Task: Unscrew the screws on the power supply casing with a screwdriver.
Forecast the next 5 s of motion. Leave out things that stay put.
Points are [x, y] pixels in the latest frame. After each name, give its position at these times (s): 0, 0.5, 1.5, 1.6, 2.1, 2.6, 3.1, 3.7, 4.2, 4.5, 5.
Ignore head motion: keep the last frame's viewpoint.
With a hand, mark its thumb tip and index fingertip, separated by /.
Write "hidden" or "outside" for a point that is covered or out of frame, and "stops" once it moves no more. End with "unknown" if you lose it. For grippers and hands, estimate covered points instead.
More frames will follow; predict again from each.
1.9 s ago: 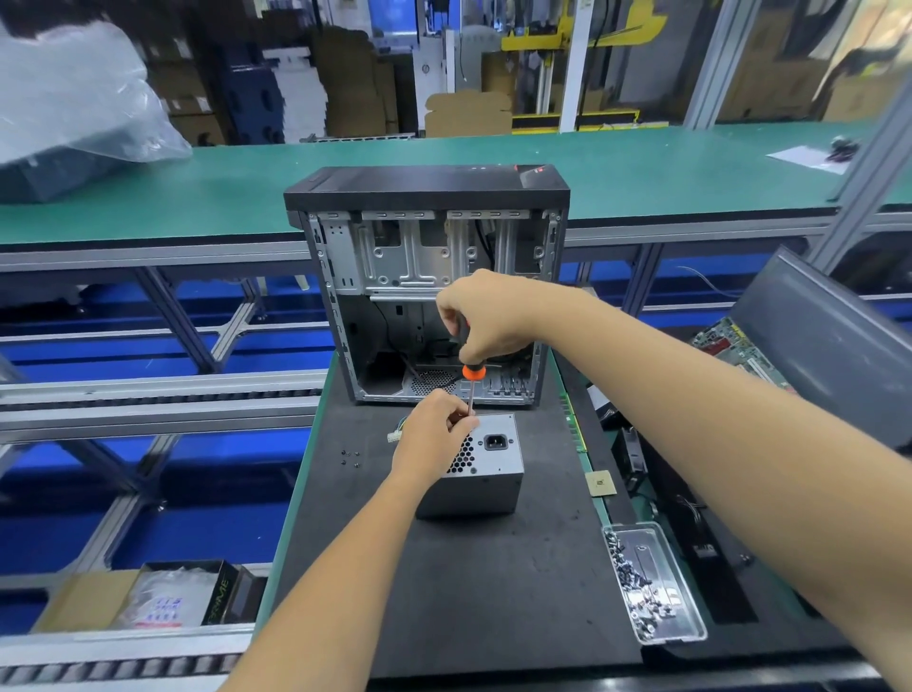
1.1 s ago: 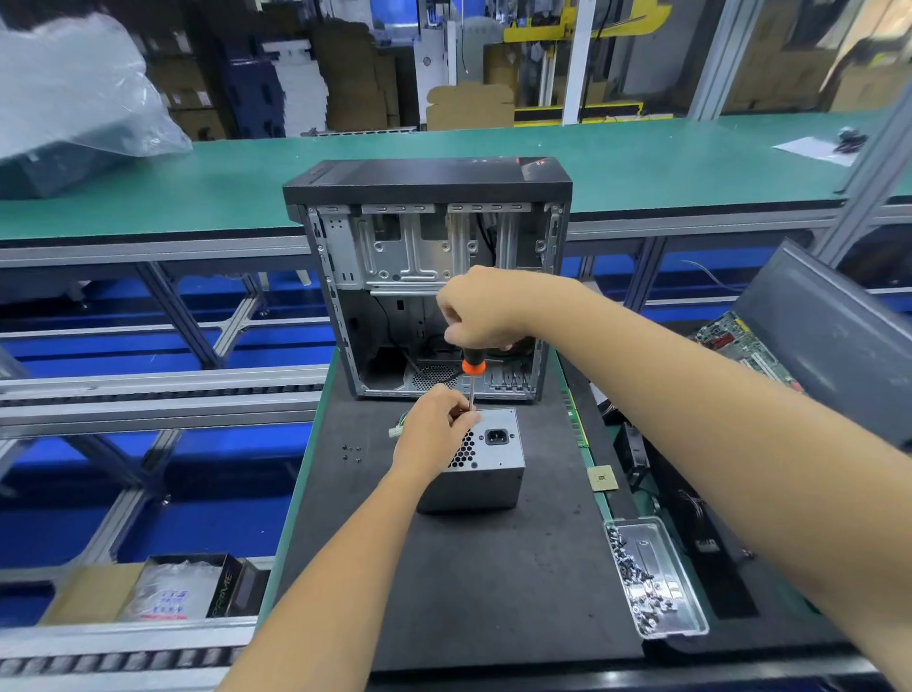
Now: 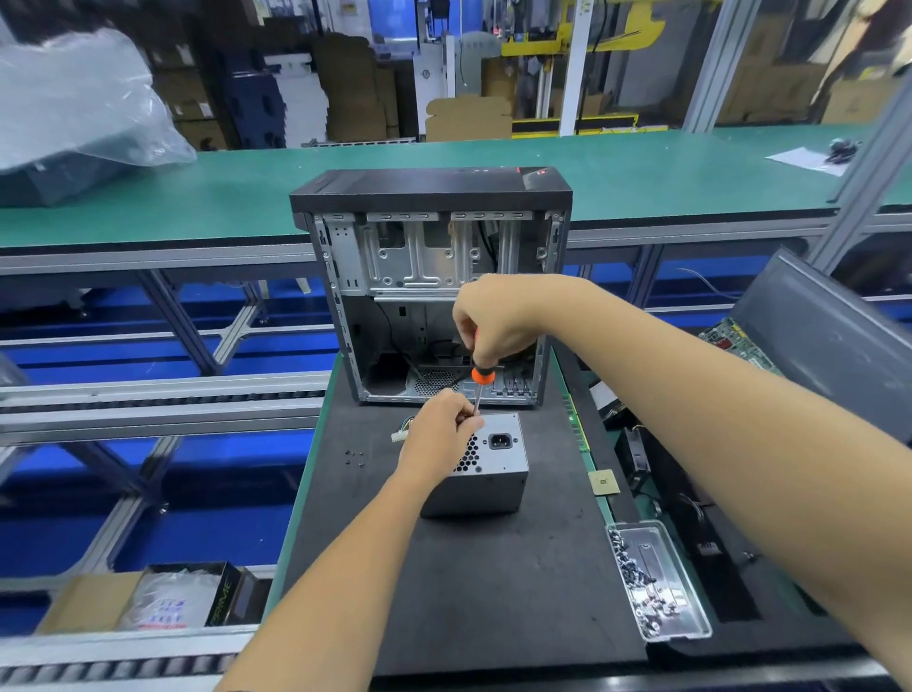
orange and black screwdriver: [483, 374] [494, 376] [505, 381] [507, 381] [508, 362] [440, 403] [428, 418] [429, 419] [437, 393] [445, 411] [426, 419]
right hand: [482, 352]/[486, 348] [493, 338]/[510, 351] unknown

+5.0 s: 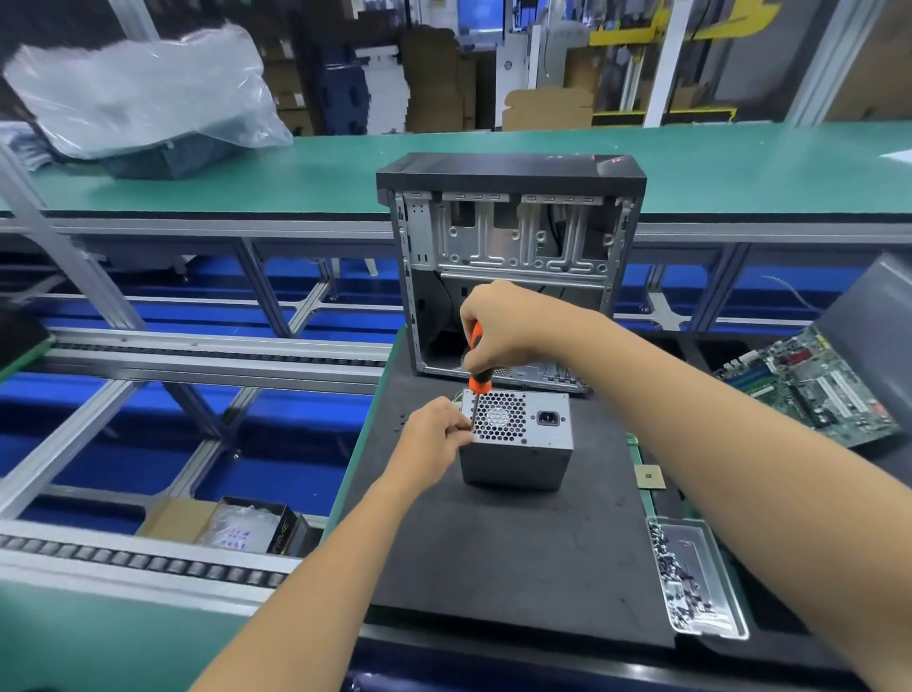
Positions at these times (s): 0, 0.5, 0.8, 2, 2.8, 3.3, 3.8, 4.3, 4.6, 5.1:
left hand: [470, 430]/[467, 427] [466, 434]/[468, 435] [468, 437]/[466, 435] [470, 446]/[456, 439] [473, 449]/[458, 438] [471, 449]/[454, 438] [472, 450]/[452, 436] [478, 451]/[454, 435] stops
right hand: [469, 362]/[487, 347] [451, 353]/[477, 353] [456, 369]/[475, 360] [474, 370]/[463, 373] [468, 358]/[445, 355] [440, 347]/[449, 340] [424, 340]/[467, 335] [438, 379]/[447, 351] [441, 345]/[451, 340] [430, 333]/[471, 345]

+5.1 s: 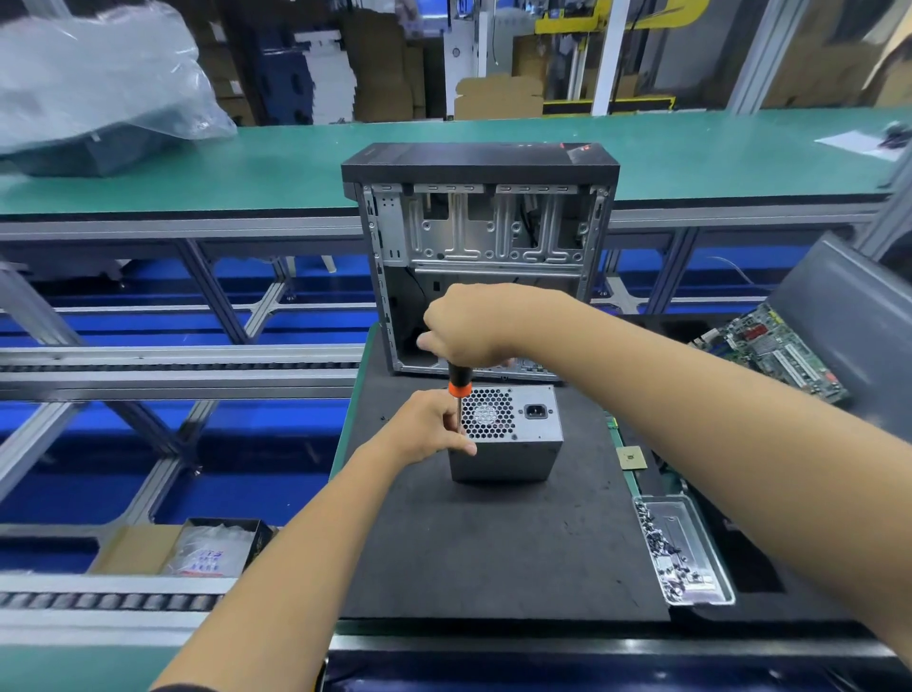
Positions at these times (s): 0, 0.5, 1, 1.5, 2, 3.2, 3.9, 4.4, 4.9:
right hand: [419, 334]/[462, 343] [472, 362]/[450, 351] [451, 360]/[431, 341] [442, 353]/[432, 344] [448, 355]/[442, 344] [458, 358]/[442, 347] [422, 335]/[452, 340] [418, 330]/[454, 340] [414, 344]/[453, 344]

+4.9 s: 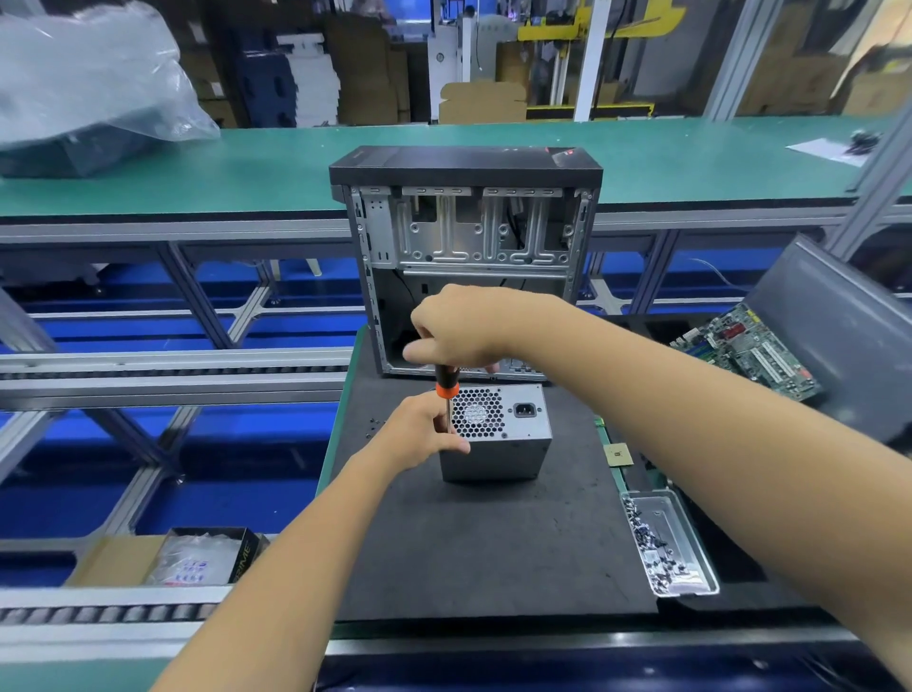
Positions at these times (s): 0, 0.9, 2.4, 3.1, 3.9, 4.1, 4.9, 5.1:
orange and black screwdriver: [447, 385] [450, 381] [469, 382] [458, 368] [450, 395] [449, 397] [467, 366] [487, 355]
left hand: [468, 446]/[437, 436] [452, 443]/[446, 441] [463, 436]/[448, 435] [371, 432]/[369, 436] [370, 434]/[376, 441] [371, 437]/[376, 441] [412, 380]/[416, 369] [457, 404]/[456, 403]
right hand: [405, 344]/[443, 344] [444, 359]/[432, 346] [460, 359]/[468, 348] [470, 388]/[479, 374] [475, 409]/[487, 410] [476, 409]/[486, 408] [490, 374]/[493, 366] [487, 346]/[491, 326]

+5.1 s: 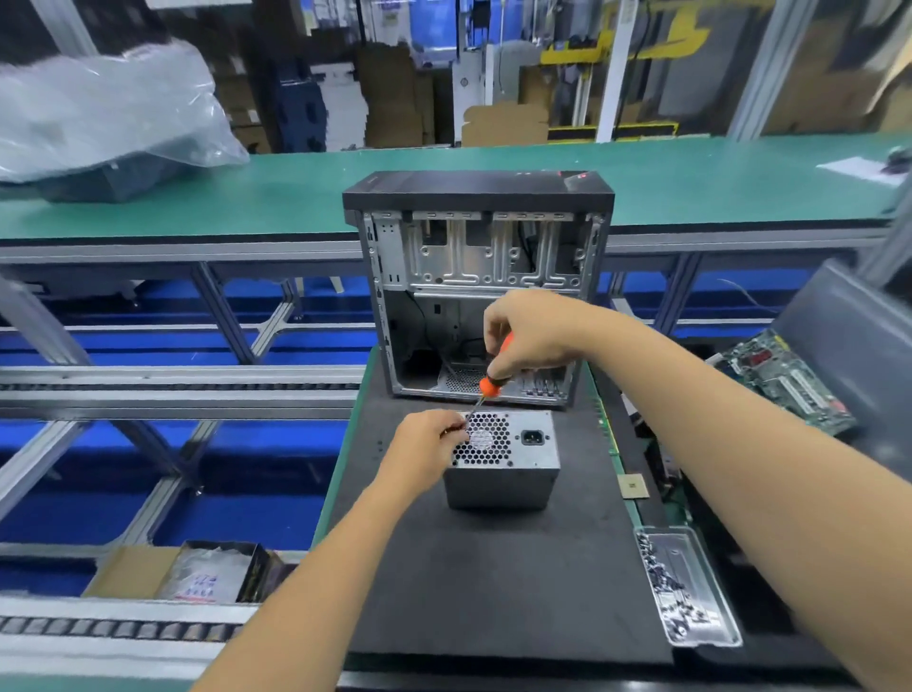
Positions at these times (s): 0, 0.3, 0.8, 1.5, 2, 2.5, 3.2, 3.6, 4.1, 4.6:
orange and black screwdriver: [490, 382] [514, 400] [522, 403] [519, 401] [518, 401] [520, 406] [519, 412] stops
left hand: [462, 430]/[462, 428] [512, 456]/[501, 461] [503, 455]/[509, 454] [507, 457]/[513, 457] [509, 456]/[514, 459] [506, 458]/[511, 460] [505, 461]/[506, 465] [504, 460]/[510, 463] [507, 464]/[513, 464] [514, 464]/[515, 463]
right hand: [490, 374]/[495, 353] [497, 379]/[505, 361] [504, 376]/[517, 367] [501, 372]/[525, 364] [498, 371]/[522, 357] [504, 380]/[529, 371] [518, 398]/[512, 391] [456, 364]/[513, 382] [513, 385]/[488, 382] [486, 373]/[497, 364]

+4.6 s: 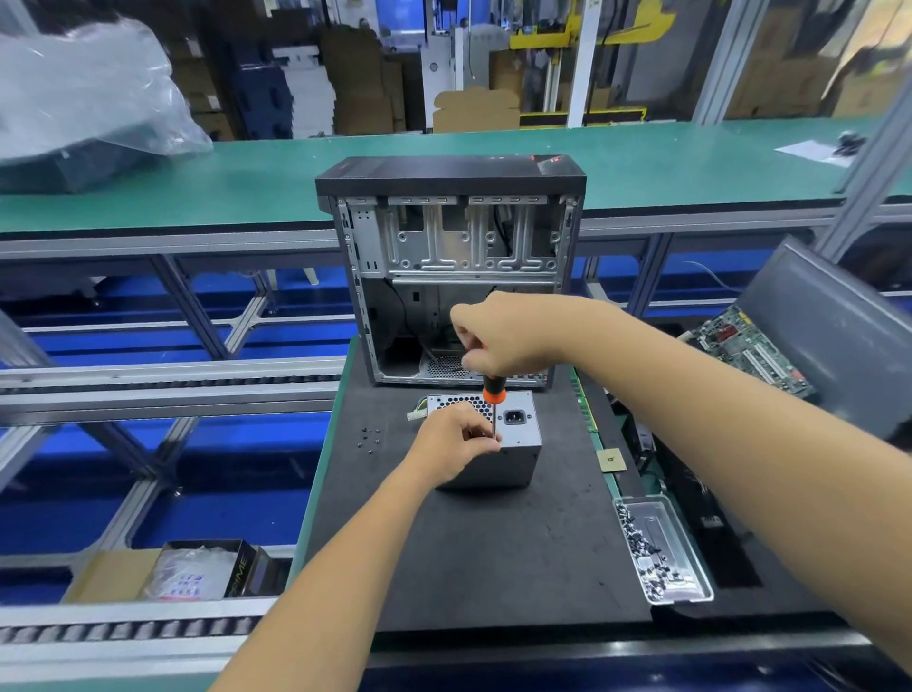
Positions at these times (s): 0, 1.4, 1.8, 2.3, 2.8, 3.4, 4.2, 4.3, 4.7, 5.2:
right hand: [467, 353]/[478, 344] [462, 377]/[479, 352] [487, 369]/[464, 357] [494, 362]/[473, 342] [461, 328]/[463, 332] [470, 384]/[464, 359] [467, 342]/[486, 343] [473, 359]/[470, 349] [451, 336]/[492, 346] [476, 340]/[488, 342]

